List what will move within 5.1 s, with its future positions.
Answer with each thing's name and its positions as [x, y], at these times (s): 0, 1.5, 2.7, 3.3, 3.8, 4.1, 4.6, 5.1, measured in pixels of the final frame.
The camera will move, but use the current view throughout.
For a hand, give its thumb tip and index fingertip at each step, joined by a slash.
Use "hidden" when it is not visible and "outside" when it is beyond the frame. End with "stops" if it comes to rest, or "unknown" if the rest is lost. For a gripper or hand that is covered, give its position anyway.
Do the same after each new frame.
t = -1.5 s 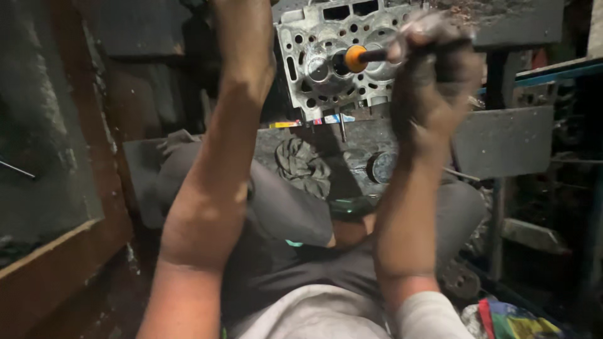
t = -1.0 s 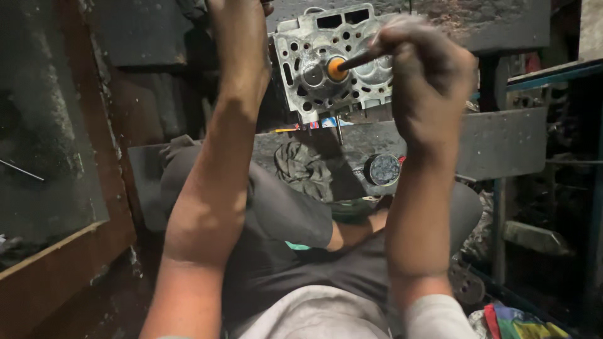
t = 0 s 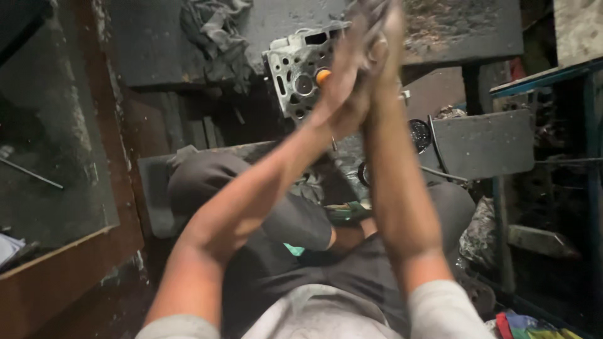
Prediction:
valve lapping stick with orange suction cup: [351, 55] [367, 65] outside [529, 145] [518, 135] [500, 135] [526, 136] [504, 139]
metal engine valve: hidden hidden [414, 154] [405, 167] [396, 175] [398, 158] [410, 165] [395, 162]
light gray ribbed rag: [309, 186] [309, 186] [309, 186] [320, 178] [359, 180] [368, 179] [387, 184] [386, 182]
left hand: [346, 24]/[346, 5] [304, 56]/[292, 32] [339, 93]/[323, 91] [324, 174]/[323, 169] [375, 173]/[361, 171] [396, 162]/[381, 163] [402, 177]/[388, 171] [395, 172]/[378, 173]
right hand: [370, 30]/outside [388, 49]/[370, 30] [496, 128]/[468, 138] [472, 141]/[449, 148] [450, 141]/[430, 152] [427, 140]/[413, 152] [455, 139]/[435, 149] [423, 143]/[412, 153]

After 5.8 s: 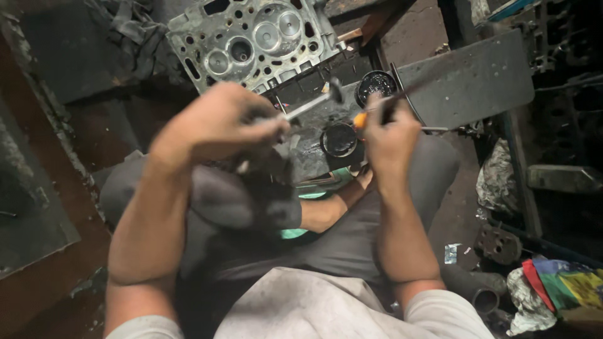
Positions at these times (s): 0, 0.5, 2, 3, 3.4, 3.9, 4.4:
valve lapping stick with orange suction cup: [405, 92] [292, 142] [268, 188] stops
metal engine valve: [309, 105] [148, 21] [338, 122] [357, 113] [350, 110] hidden hidden
light gray ribbed rag: [262, 151] [173, 113] [240, 193] stops
dark gray rag: [137, 33] [137, 33] [137, 33] [117, 33] [160, 110] [320, 101] [301, 125]
left hand: [277, 130]/[274, 131] [137, 49]/[173, 59] [309, 155]/[309, 145] outside [139, 105]/[144, 84] [325, 122]/[324, 121] [299, 106]/[302, 89]
right hand: [368, 101]/[374, 110] [301, 171]/[312, 146] [340, 132]/[330, 126] [348, 116]/[343, 118] [333, 126]/[327, 124] [324, 128]/[321, 135] [309, 144]/[320, 108]

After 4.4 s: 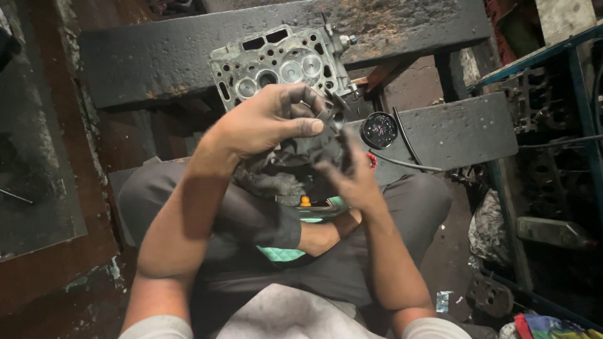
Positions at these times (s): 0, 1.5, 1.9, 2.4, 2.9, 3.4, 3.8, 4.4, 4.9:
dark gray rag: [316, 146] [314, 158] [325, 182] [322, 183] [341, 178] [327, 187] [329, 185] [320, 195] [282, 223]
left hand: [319, 128]/[322, 115] [279, 130]/[279, 117] [338, 122]/[349, 123] [338, 131]/[342, 118] [344, 126]/[343, 119] [345, 133]/[336, 119] [331, 125]/[339, 110] [352, 136]/[329, 124] [337, 136]/[342, 123]
right hand: [320, 165]/[332, 135] [349, 179]/[354, 153] [347, 175]/[339, 148] [350, 178]/[336, 156] [360, 187]/[343, 153] [344, 182]/[332, 162] [349, 185]/[339, 162] [336, 187]/[326, 178] [287, 231]/[270, 212]

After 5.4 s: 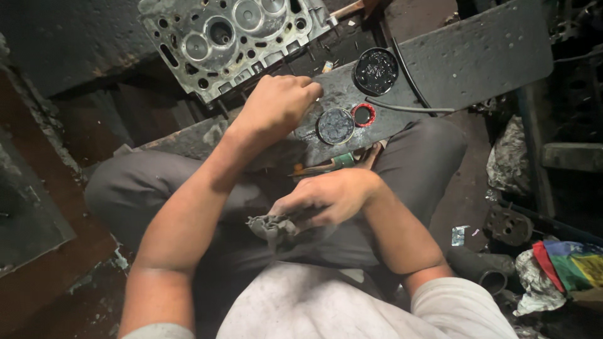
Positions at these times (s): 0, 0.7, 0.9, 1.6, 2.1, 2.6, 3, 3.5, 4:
dark gray rag: [273, 231] [262, 182] [233, 167] [222, 44] [228, 44] [215, 46] [234, 44] [221, 54] [207, 143]
left hand: [311, 100]/[305, 99] [239, 185]/[246, 150] [179, 143]/[182, 115] [28, 0]/outside outside outside outside outside [153, 97]/[157, 52]
right hand: [300, 232]/[267, 228] [266, 182]/[254, 150] [261, 181]/[249, 157] [205, 11]/[208, 8] [235, 39]/[238, 30] [232, 39]/[235, 34] [214, 0]/[222, 8] [226, 45]/[231, 42] [206, 158]/[199, 125]

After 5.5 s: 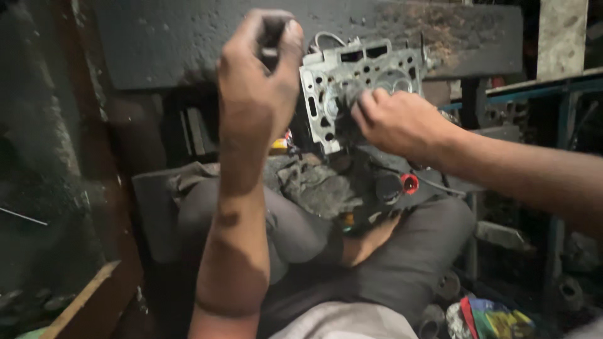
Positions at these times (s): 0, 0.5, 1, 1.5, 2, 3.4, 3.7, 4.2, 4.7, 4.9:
light gray ribbed rag: [318, 186] [318, 186] [318, 186] [318, 186] [318, 186] [373, 192] [403, 174] [408, 91] [372, 116] [366, 138]
dark gray rag: [369, 132] [370, 122] [365, 120] [358, 114] [380, 109] [242, 72] stops
left hand: [295, 21]/[292, 25] [302, 26]/[298, 21] [309, 24]/[303, 20] [319, 38]/[311, 34] [355, 101]/[356, 69] [393, 224]/[410, 192] [372, 180]/[385, 145] [332, 51]/[318, 33] [321, 33]/[310, 21] [312, 35]/[302, 22]
right hand: [376, 124]/[375, 113] [364, 115]/[363, 114] [363, 111]/[361, 106] [353, 112]/[356, 114] [409, 113]/[407, 80] [409, 240]/[410, 200] [453, 207]/[443, 192] [410, 101]/[414, 89] [379, 118]/[378, 114] [362, 117]/[368, 112]

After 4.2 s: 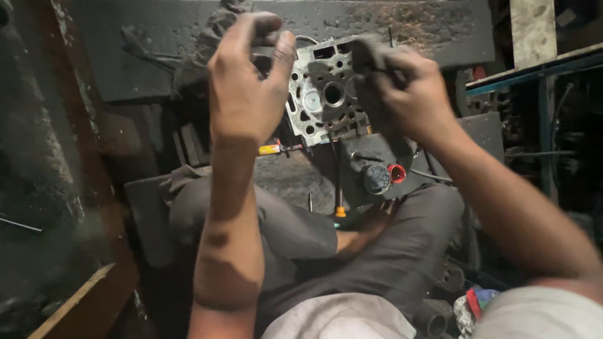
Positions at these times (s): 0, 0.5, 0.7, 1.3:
light gray ribbed rag: [379, 80] [350, 109] [346, 130] [324, 125]
left hand: [286, 36]/[272, 22] [271, 19]/[261, 10] [263, 21]/[254, 11] [263, 25]/[258, 26]
right hand: [373, 83]/[376, 72] [350, 105]/[350, 102] [334, 105]/[340, 100] [299, 96]/[301, 89]

